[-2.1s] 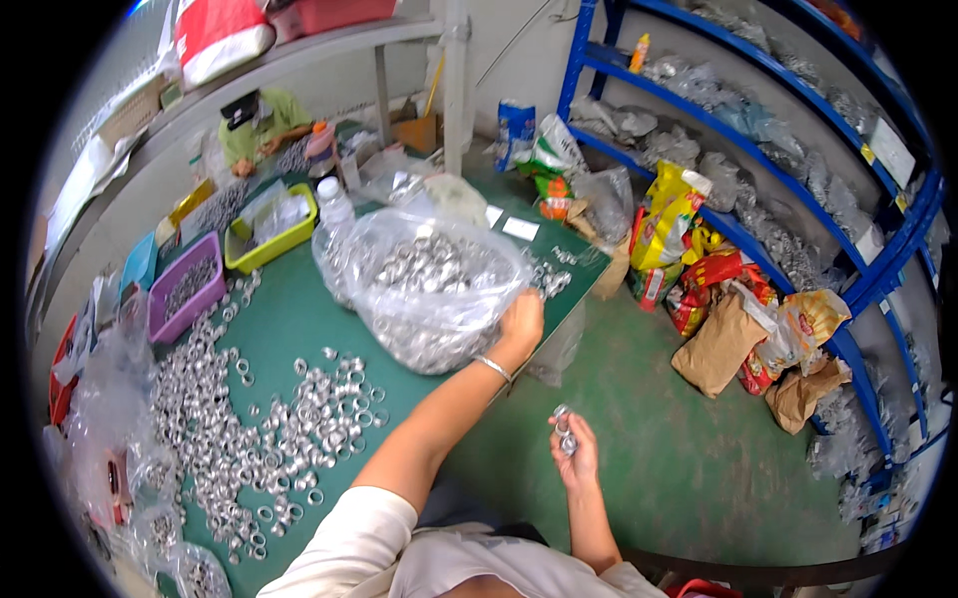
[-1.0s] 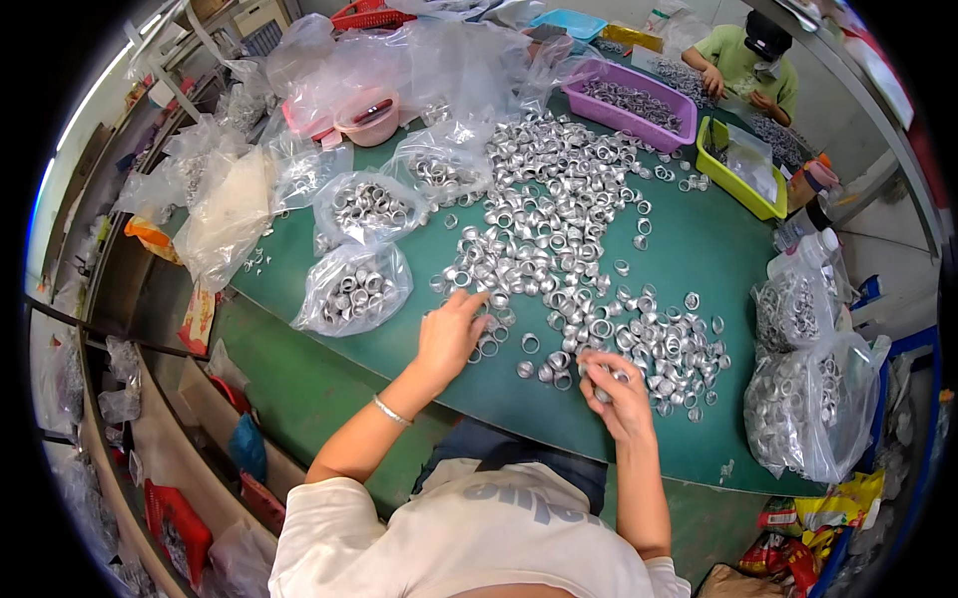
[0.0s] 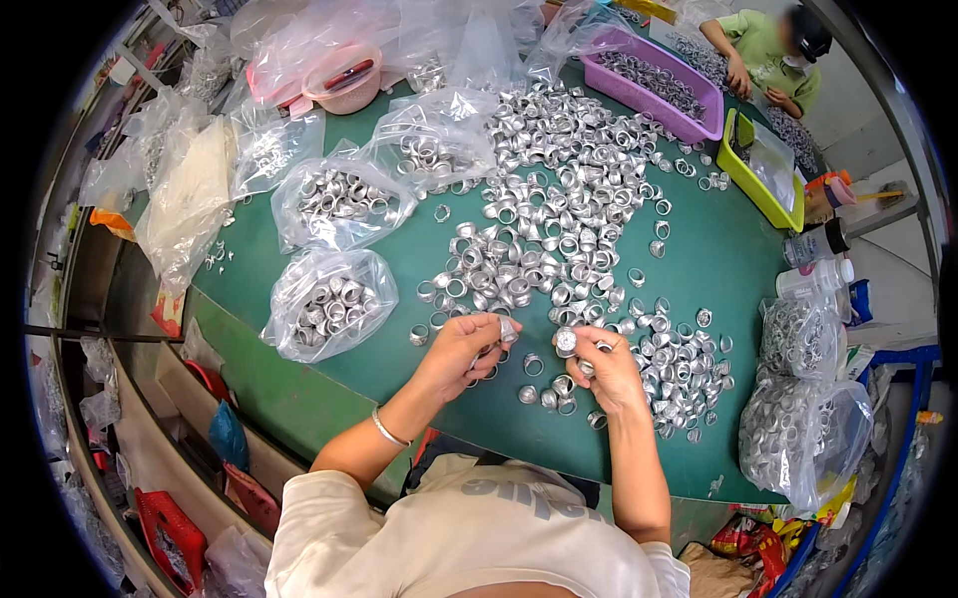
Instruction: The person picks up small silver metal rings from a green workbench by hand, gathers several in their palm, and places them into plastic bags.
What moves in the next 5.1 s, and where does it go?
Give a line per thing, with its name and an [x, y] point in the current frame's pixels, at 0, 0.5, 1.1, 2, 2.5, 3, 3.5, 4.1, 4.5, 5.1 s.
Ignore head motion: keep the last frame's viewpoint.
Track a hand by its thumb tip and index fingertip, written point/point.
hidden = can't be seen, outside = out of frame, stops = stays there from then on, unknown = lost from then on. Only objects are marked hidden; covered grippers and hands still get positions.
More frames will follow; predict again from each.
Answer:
handful of silver rings: [576, 348] [599, 364] [626, 336] hidden hidden hidden hidden hidden hidden hidden
handful of silver rings: [504, 332] [516, 313] [531, 289] hidden hidden hidden hidden hidden hidden hidden
pile of silver rings: [557, 206] [557, 206] [557, 206] [557, 206] [557, 206] [542, 229] [549, 266] [552, 256] [561, 272] [570, 291]
left hand: [506, 328]/[520, 330] [514, 305]/[521, 291] [536, 285]/[556, 273] [848, 428]/[848, 436] [561, 128]/[554, 101] [576, 143]/[550, 115] [580, 204]/[565, 162] [567, 309]/[593, 278] [557, 308]/[577, 291] [556, 309]/[580, 287]
right hand: [570, 337]/[559, 336] [606, 349]/[587, 336] [643, 311]/[631, 318] [837, 422]/[841, 418] [700, 234]/[704, 214] [618, 143]/[625, 137] [613, 188]/[633, 174] [591, 286]/[604, 259] [584, 371]/[583, 347] [624, 393]/[629, 389]

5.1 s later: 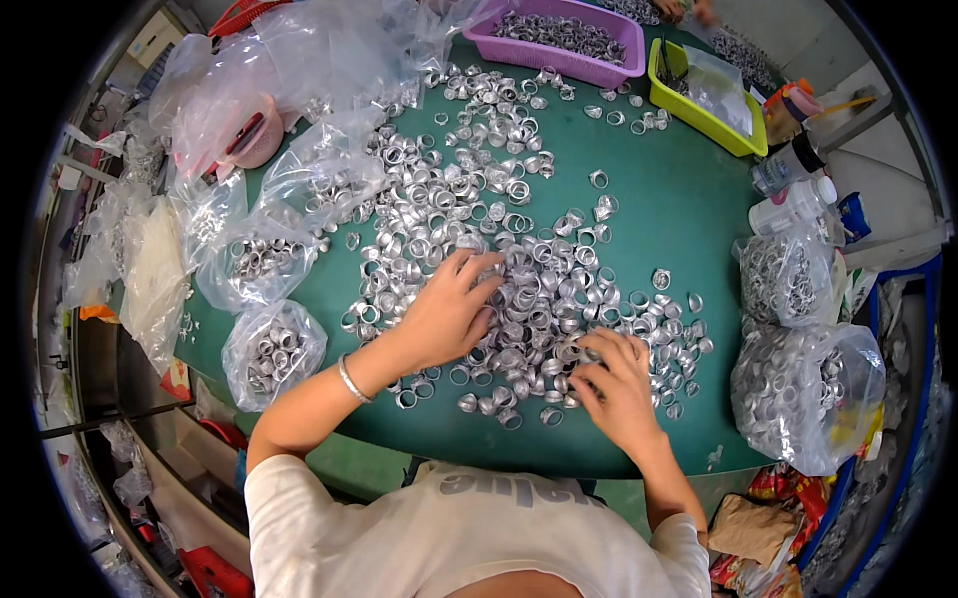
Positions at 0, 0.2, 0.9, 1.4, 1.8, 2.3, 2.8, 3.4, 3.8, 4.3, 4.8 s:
pile of silver rings: [501, 284] [499, 280] [486, 278] [483, 271] stops
handful of silver rings: hidden hidden hidden hidden [644, 336] [632, 314] [620, 291] [685, 360] [694, 370] [706, 384] [671, 354]
left hand: [483, 309]/[501, 280] [459, 340]/[485, 310] [466, 332]/[480, 304] [506, 335]/[509, 300] [522, 318]/[525, 290] [493, 271]/[496, 269] [523, 277]/[523, 263] [534, 321]/[539, 334] [579, 323]/[596, 308] [590, 327]/[585, 322] [603, 313]/[598, 324]
right hand: [578, 381]/[582, 377] [613, 355]/[620, 348] [571, 320]/[577, 303] [544, 343]/[562, 330] [650, 319]/[634, 316] [600, 276]/[606, 278] [632, 293]/[617, 302] [685, 329]/[669, 336] [618, 354]/[631, 336] [708, 356]/[697, 352] [654, 339]/[657, 328]

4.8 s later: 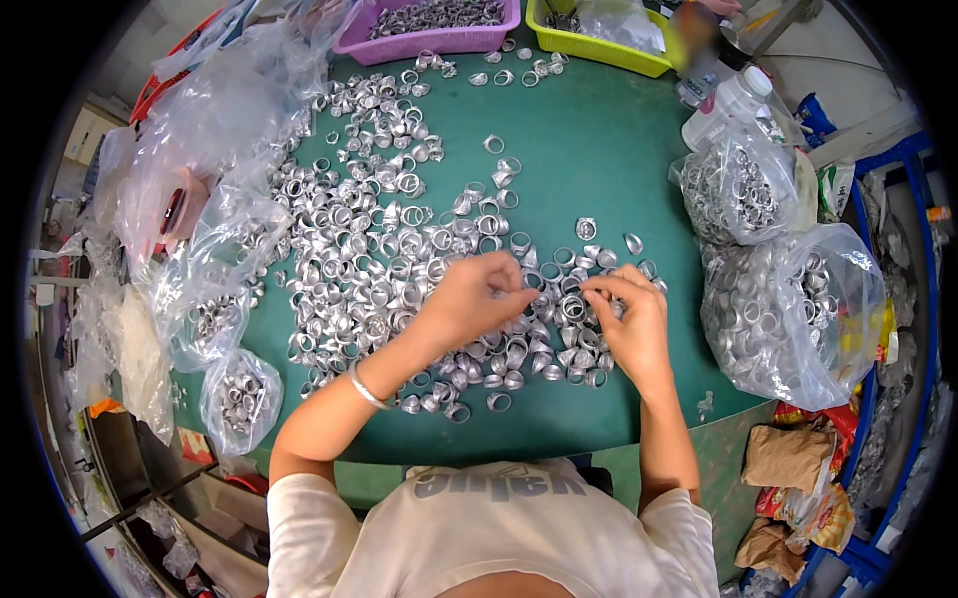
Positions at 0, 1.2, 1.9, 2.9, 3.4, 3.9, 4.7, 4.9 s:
handful of silver rings: [615, 306] [601, 308] [671, 334] [679, 314] [684, 304] [683, 302] [682, 298] [666, 284]
handful of silver rings: hidden [545, 287] hidden hidden hidden [543, 251] [615, 245] [630, 244]
left hand: [523, 282]/[521, 295] [566, 295]/[567, 274] [549, 279]/[560, 267] [544, 245]/[553, 238] [564, 271]/[585, 263] [566, 222]/[570, 235] [630, 253]/[632, 243] [632, 243]/[634, 234]
right hand: [591, 295]/[592, 282] [573, 306]/[570, 266] [678, 288]/[661, 299] [618, 285]/[614, 279] [690, 276]/[679, 278] [622, 285]/[620, 278] [666, 282]/[662, 275] [652, 276]/[659, 265]

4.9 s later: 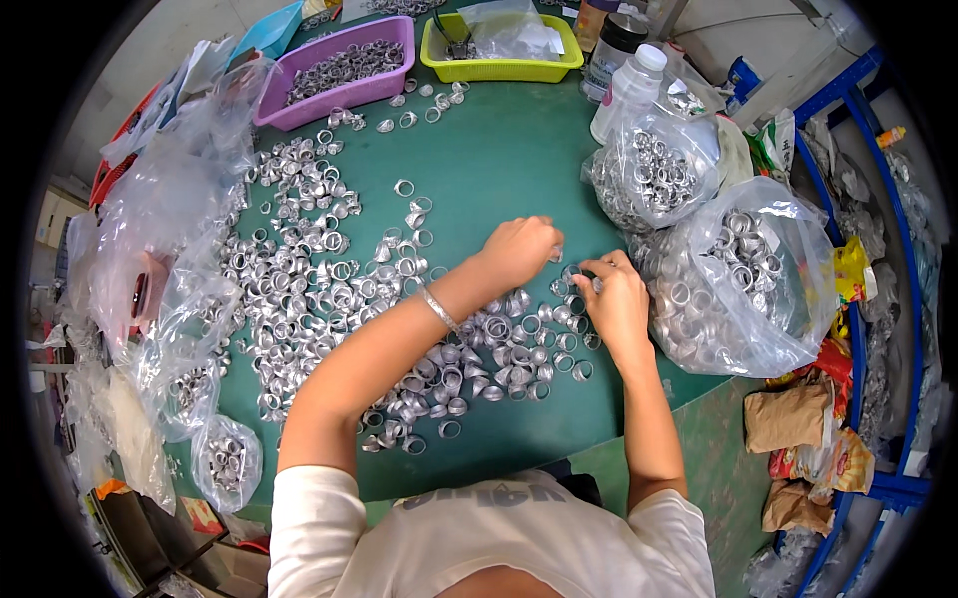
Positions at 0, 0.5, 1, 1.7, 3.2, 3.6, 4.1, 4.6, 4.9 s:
pile of silver rings: [344, 309] [344, 309] [344, 309] [344, 309] [344, 309] [344, 309] [344, 309] [344, 309] [362, 325]
handful of silver rings: [596, 284] [600, 302] [620, 345] [594, 338] [575, 424] [696, 390] hidden hidden hidden
handful of silver rings: [554, 253] [515, 260] hidden hidden [519, 451] hidden hidden hidden hidden
left hand: [556, 251]/[556, 242] [520, 261]/[536, 259] [508, 291]/[524, 283] [494, 345]/[503, 334] [521, 409]/[550, 418] [681, 341]/[702, 321] [763, 190]/[750, 192] [480, 414]/[482, 376] [407, 438]/[377, 401]
right hand: [580, 279]/[585, 267] [580, 297]/[584, 283] [598, 340]/[601, 330] [579, 336]/[579, 337] [574, 401]/[573, 394] [691, 356]/[695, 340] [787, 254]/[775, 228] [543, 438]/[537, 411] [447, 438]/[429, 408]

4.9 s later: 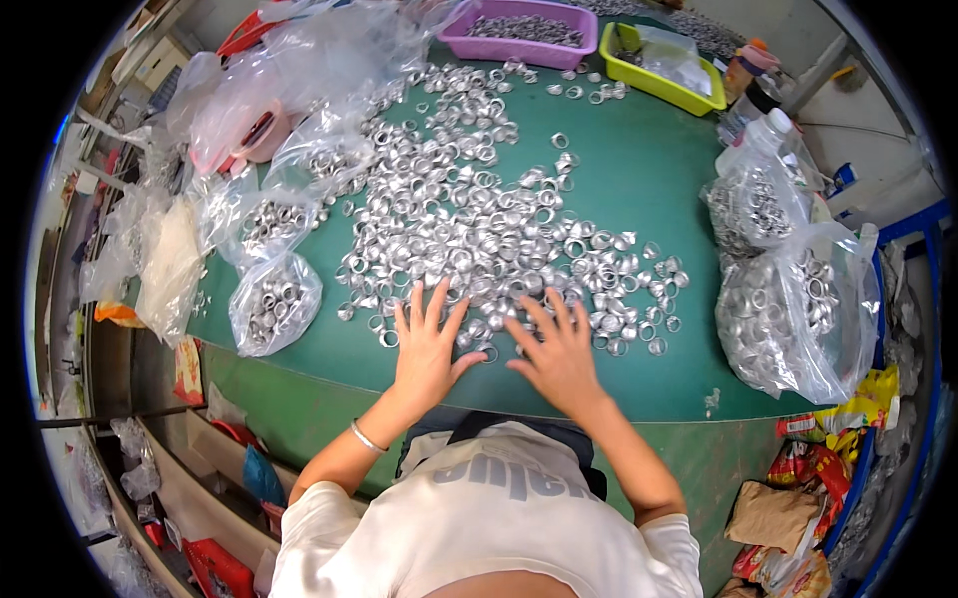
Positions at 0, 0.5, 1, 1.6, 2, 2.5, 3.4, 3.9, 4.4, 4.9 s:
silver ring: hidden hidden hidden [544, 279] [548, 317] [545, 322] [557, 334] [556, 342] [598, 316] hidden
handful of silver rings: hidden hidden hidden [466, 306] [494, 319] [513, 331] [518, 338] [522, 351] [477, 293] [468, 275]
left hand: [473, 354]/[465, 304] [456, 329]/[466, 291] [473, 302]/[470, 287] [452, 292]/[465, 310] [482, 315]/[485, 304] [518, 345]/[518, 316] [521, 355]/[528, 322] [519, 363]/[527, 337] [472, 293]/[482, 277] [495, 248]/[490, 239]
right hand: [514, 365]/[514, 327] [600, 306]/[607, 282] [530, 303]/[526, 296] [545, 285]/[542, 287] [560, 302]/[547, 301] [536, 323]/[541, 319] [537, 336]/[539, 332] [541, 353]/[546, 356] [598, 326]/[601, 318] [527, 246]/[525, 236]

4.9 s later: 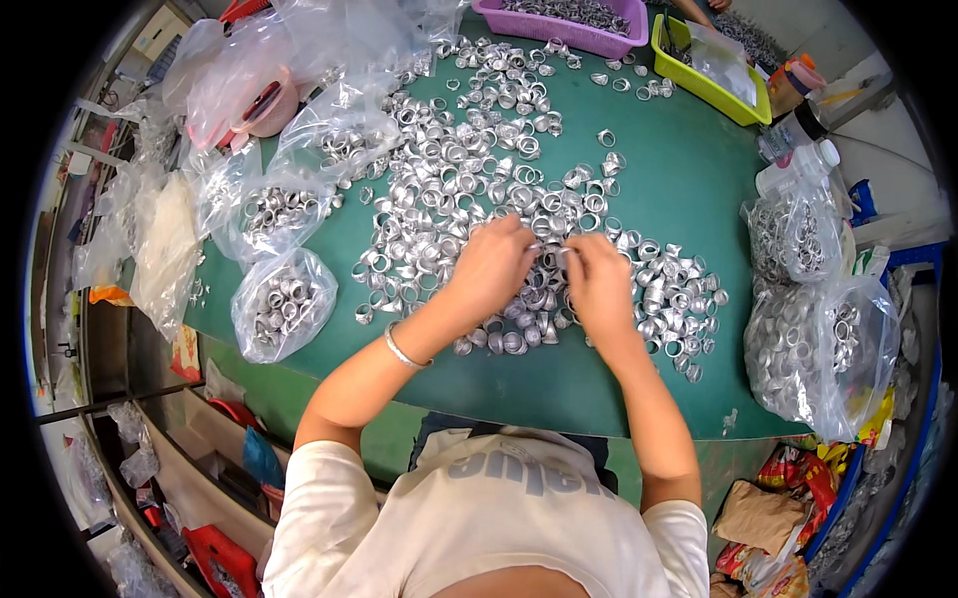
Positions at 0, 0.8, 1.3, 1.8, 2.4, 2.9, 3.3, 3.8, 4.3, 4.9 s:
handful of silver rings: [506, 285] [491, 252] [517, 229] [539, 209] [523, 238] [465, 221] [491, 223] [561, 298] [556, 255] [558, 171]
handful of silver rings: hidden [623, 280] [628, 270] [632, 260] [636, 256] [634, 238] [633, 225] [590, 282] hidden hidden
left hand: [533, 253]/[528, 242] [496, 250]/[506, 240] [539, 234]/[550, 214] [540, 216]/[543, 206] [531, 234]/[538, 235] [478, 174]/[476, 200] [498, 190]/[504, 196] [563, 264]/[582, 267] [545, 206]/[575, 206] [562, 179]/[570, 170]
right hand: [569, 254]/[567, 242] [617, 286]/[610, 257] [588, 231]/[598, 234] [622, 264]/[613, 263] [641, 250]/[633, 238] [596, 216]/[605, 202] [640, 213]/[628, 209] [584, 274]/[578, 260] [586, 266]/[582, 232] [610, 195]/[612, 173]

